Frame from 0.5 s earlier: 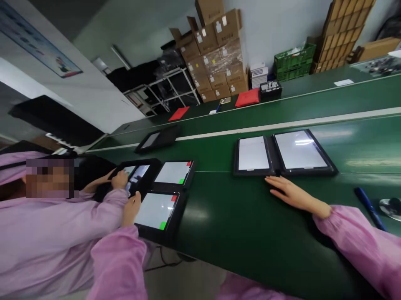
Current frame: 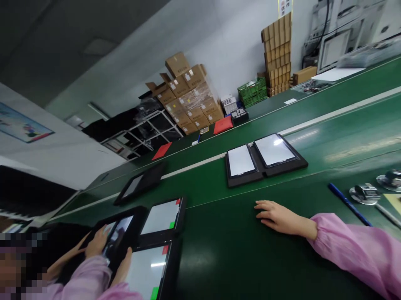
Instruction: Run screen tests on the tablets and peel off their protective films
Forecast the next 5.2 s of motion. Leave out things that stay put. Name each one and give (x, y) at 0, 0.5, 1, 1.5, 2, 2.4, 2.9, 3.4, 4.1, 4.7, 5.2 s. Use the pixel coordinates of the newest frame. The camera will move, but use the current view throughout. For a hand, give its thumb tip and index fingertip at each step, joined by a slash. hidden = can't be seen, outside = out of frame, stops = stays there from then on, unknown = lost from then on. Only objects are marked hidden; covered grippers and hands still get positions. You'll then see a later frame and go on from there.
black foam tray with two tablets: (177, 244) (198, 246) (261, 238) (269, 234) (270, 230) stops
clear protective film: (162, 217) (162, 217) (162, 217) (162, 217) (304, 232) outside (280, 255) (276, 193) (277, 185) (278, 183) (282, 181)
clear protective film: (146, 272) (146, 272) (146, 272) (146, 272) (146, 272) (146, 272) (146, 272) (146, 272) (146, 272) (146, 272) (235, 241)
right hand: (261, 218)/(254, 220) (274, 220)/(265, 220) (362, 196)/(358, 183) (307, 189)/(299, 188) (297, 191)/(296, 196) outside (354, 276)/(349, 289) (285, 178)/(289, 180) (286, 172)/(288, 173) (287, 172)/(289, 173) (296, 170)/(298, 171)

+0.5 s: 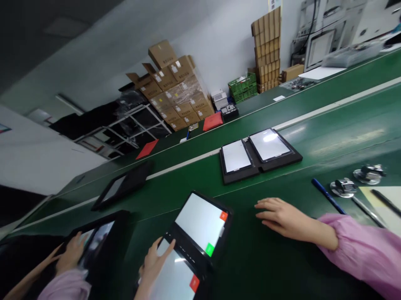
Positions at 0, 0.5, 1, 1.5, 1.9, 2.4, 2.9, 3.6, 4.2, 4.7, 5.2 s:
black foam tray with two tablets: (187, 247) (250, 234) (257, 232) stops
clear protective film: (201, 223) (201, 223) (201, 223) (290, 226) outside (268, 250) (263, 190) (265, 183) (265, 181) (270, 179) (274, 217)
clear protective film: (174, 277) (174, 277) (174, 277) (174, 277) (174, 277) (174, 277) (174, 277) (174, 277) (174, 277) (223, 242) (218, 258)
left hand: (169, 238)/(163, 238) (240, 207)/(229, 194) (275, 268)/(265, 248) (285, 285)/(274, 276) outside (242, 213)/(249, 220) (236, 209)/(240, 200) (222, 225)/(223, 221) (232, 196)/(231, 196) (229, 225)/(231, 228) unknown
right hand: (262, 217)/(253, 218) (341, 190)/(338, 178) (293, 186)/(285, 184) (284, 187)/(283, 193) outside (333, 268)/(329, 279) (273, 175)/(276, 177) (274, 170)/(275, 170) (275, 170)/(277, 171) (283, 167)/(285, 169) (301, 263)/(298, 274)

